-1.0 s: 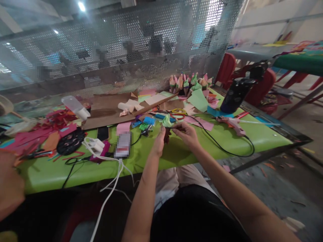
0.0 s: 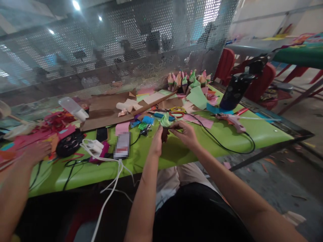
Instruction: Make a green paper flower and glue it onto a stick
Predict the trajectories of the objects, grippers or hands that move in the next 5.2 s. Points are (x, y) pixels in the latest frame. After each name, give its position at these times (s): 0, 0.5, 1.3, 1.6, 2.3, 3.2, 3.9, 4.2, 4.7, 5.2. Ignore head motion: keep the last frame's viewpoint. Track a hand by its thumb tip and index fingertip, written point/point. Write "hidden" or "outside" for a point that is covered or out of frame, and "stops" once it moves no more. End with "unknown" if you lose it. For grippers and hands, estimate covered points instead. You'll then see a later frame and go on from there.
left hand: (163, 123)/(166, 129) (163, 124)/(165, 128) (167, 126)/(166, 127) (166, 126)/(165, 129) (165, 127)/(168, 131) (168, 129)/(166, 132) (165, 125)/(167, 131) stops

